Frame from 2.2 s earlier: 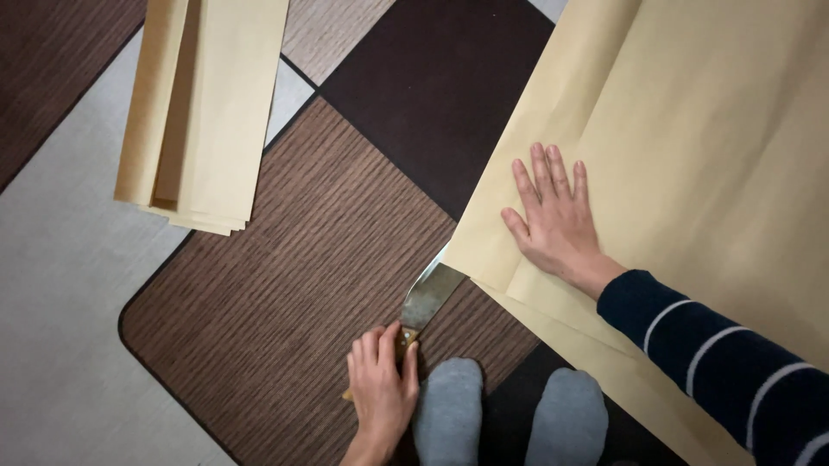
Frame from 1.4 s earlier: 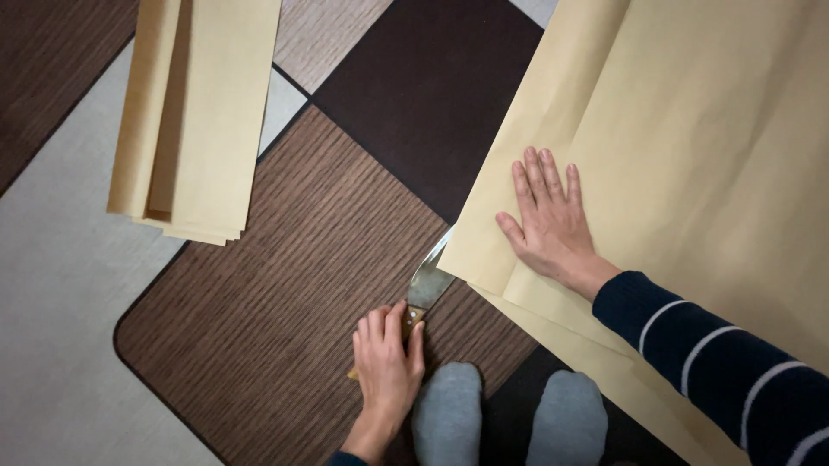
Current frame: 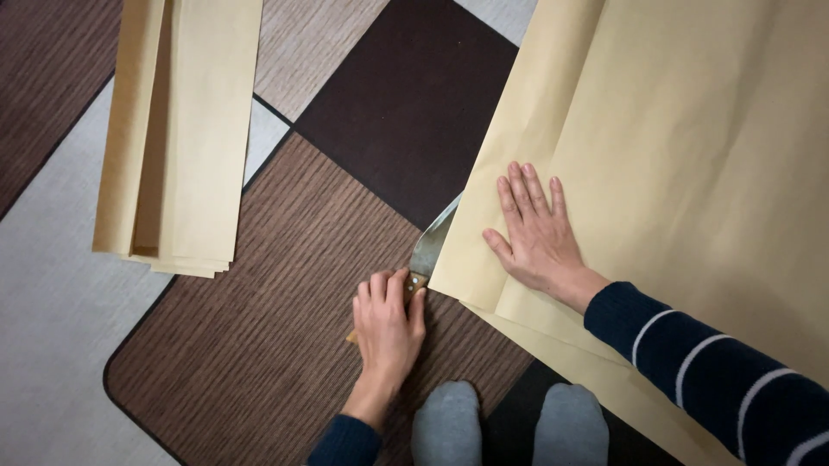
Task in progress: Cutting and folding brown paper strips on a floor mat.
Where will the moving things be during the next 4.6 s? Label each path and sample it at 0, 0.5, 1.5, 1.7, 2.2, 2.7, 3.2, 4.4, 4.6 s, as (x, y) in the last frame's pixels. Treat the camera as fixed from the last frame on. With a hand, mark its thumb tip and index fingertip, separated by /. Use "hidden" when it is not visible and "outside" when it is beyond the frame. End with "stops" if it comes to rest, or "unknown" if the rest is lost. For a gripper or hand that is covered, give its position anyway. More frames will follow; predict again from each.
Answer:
knife with wooden handle: (426, 255) (431, 251) (429, 252) (427, 256) (429, 251) (440, 221) (441, 216) (465, 143) (468, 137)
left hand: (424, 294)/(409, 272) (470, 309)/(476, 275) (427, 287)/(400, 256) (422, 294)/(404, 270) (424, 287)/(405, 265) (434, 256)/(416, 234) (436, 253)/(416, 231) (457, 182)/(442, 160) (466, 180)/(454, 145)
right hand: (486, 231)/(502, 180) (490, 234)/(504, 179) (505, 118)/(522, 70) (506, 116)/(522, 68) (509, 113)/(521, 66) (511, 113)/(528, 64) (513, 110)/(537, 59) stops

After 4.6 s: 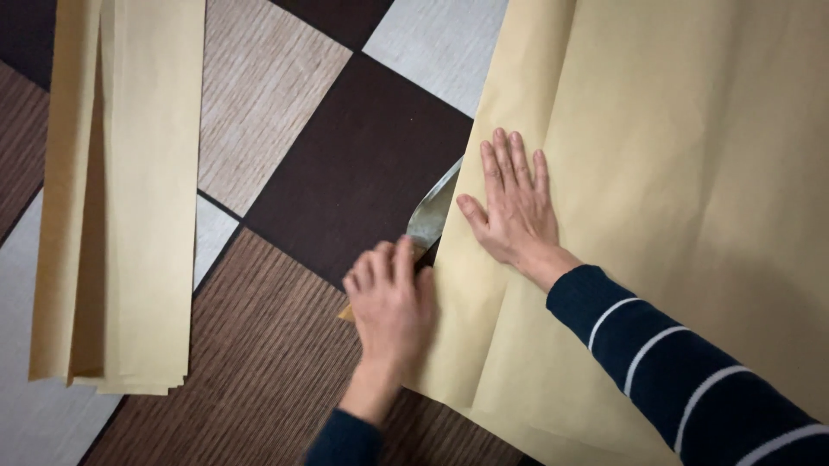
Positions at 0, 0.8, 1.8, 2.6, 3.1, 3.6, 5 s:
knife with wooden handle: (425, 229) (425, 226) (427, 230) (436, 186) (440, 185) (442, 160) (459, 115)
left hand: (427, 272)/(412, 240) (473, 295)/(467, 262) (421, 268)/(402, 246) (429, 220)/(414, 200) (434, 221)/(417, 200) (436, 194)/(419, 175) (457, 149)/(439, 128)
right hand: (461, 198)/(487, 144) (490, 96)/(501, 53) (492, 92)/(501, 52) (493, 91)/(512, 46) (492, 90)/(515, 42) (490, 90)/(519, 36) (489, 91)/(527, 38)

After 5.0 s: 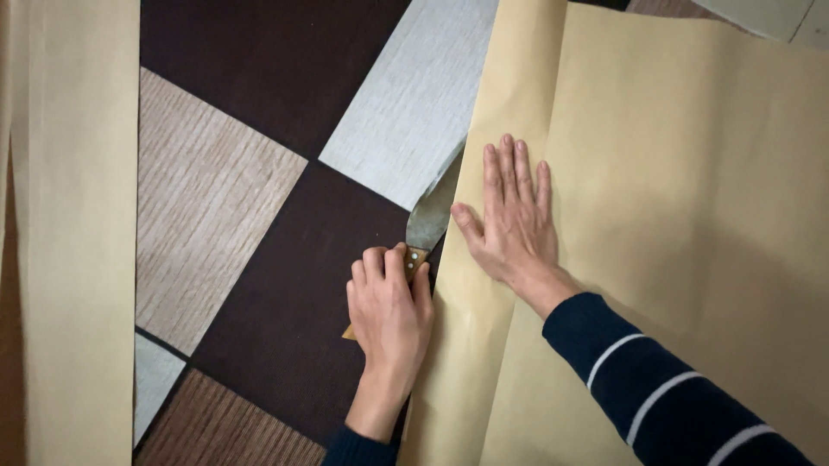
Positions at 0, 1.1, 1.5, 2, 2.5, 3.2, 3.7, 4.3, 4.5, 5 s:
knife with wooden handle: (426, 228) (448, 132) (453, 109) (458, 79) (457, 50) (387, 228) (397, 307) stops
long brown paper strip: (477, 278) (477, 278) (477, 278) (477, 278) (477, 278) (477, 278) (480, 254) (449, 230) (465, 237) (358, 279)
left hand: (426, 269)/(406, 249) (447, 179)/(425, 162) (451, 157)/(429, 139) (454, 127)/(434, 114) (456, 103)/(434, 94) (393, 271)/(366, 253) (446, 463)/(391, 408) outside/(383, 432) outside outside
right hand: (456, 206)/(491, 148) (458, 206)/(490, 149) (458, 210)/(489, 150) (455, 211)/(488, 150) (453, 208)/(487, 151) (463, 212)/(484, 195) (467, 241)/(482, 231) (517, 303)/(524, 271) (500, 294)/(472, 316) (358, 333)/(358, 300)

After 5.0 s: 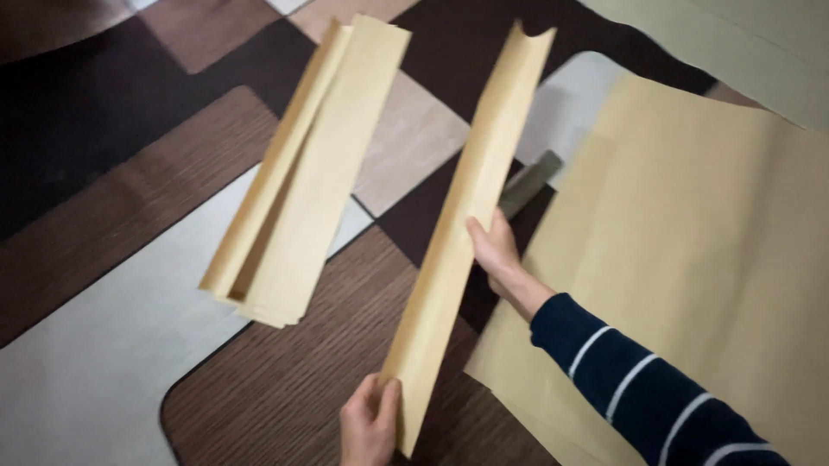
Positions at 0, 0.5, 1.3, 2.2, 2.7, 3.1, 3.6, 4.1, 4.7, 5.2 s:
long brown paper strip: (464, 227) (288, 163) stops
large brown paper sheet: (674, 285) (674, 285) (674, 285) (688, 312) (700, 315) (710, 333) (701, 342) (704, 347) (698, 350) (697, 351)
left hand: (394, 389)/(396, 384) (242, 290)/(238, 293) (311, 228)/(285, 203) (485, 334)/(486, 307) (519, 356)/(526, 320) (508, 351)/(524, 318) (500, 372)/(520, 331) (497, 381)/(519, 338) stops
right hand: (473, 224)/(475, 212) (366, 266)/(373, 248) (463, 271)/(463, 254) (554, 363)/(569, 322) (551, 301)/(543, 310) (543, 325)/(549, 334) (551, 334)/(558, 338) (565, 338)/(570, 343) stops

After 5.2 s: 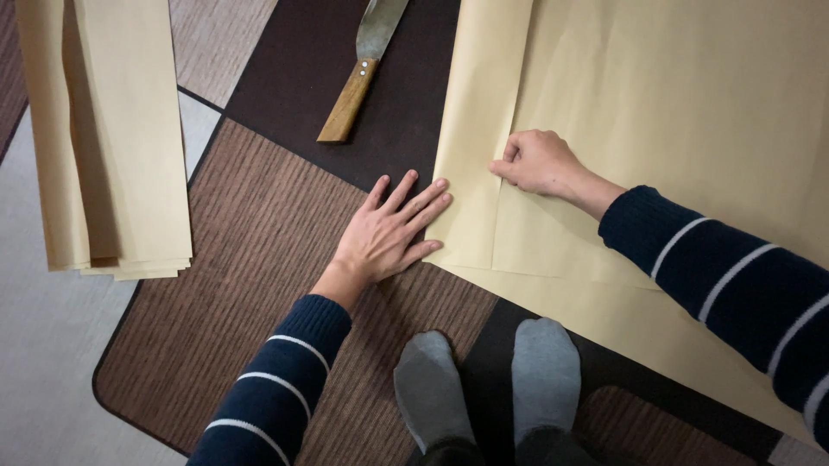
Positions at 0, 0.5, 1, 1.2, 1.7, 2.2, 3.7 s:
large brown paper sheet: (641, 129) (640, 133) (638, 130) (639, 129) (638, 115) (613, 103) (592, 132)
left hand: (438, 245)/(447, 193) (438, 245)/(449, 195) (438, 246)/(447, 195) (439, 246)/(447, 195) (429, 255)/(437, 207) (427, 260)/(433, 216) (422, 259)/(430, 213)
right hand: (502, 171)/(511, 173) (502, 171)/(511, 173) (502, 172)/(510, 172) (502, 171)/(511, 171) (491, 175)/(508, 174) (436, 240)/(418, 203) (433, 173)/(422, 145)

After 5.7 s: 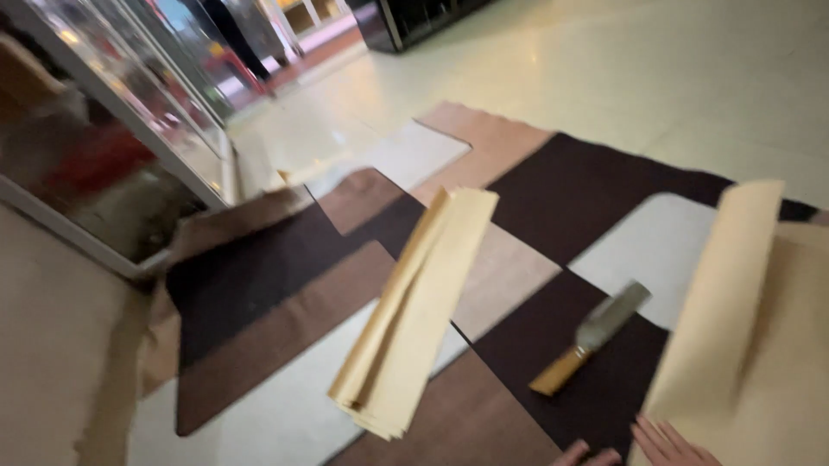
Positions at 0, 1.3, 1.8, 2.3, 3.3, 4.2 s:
left hand: outside/(621, 461) (595, 453)/(609, 415) (591, 450)/(608, 411) (594, 453)/(610, 418) (625, 379)/(638, 343) (634, 378)/(642, 343)
right hand: (650, 441)/(632, 418) (611, 392)/(610, 358) (623, 359)/(615, 331) (630, 324)/(628, 296) (637, 288)/(644, 261) (643, 261)/(659, 235)

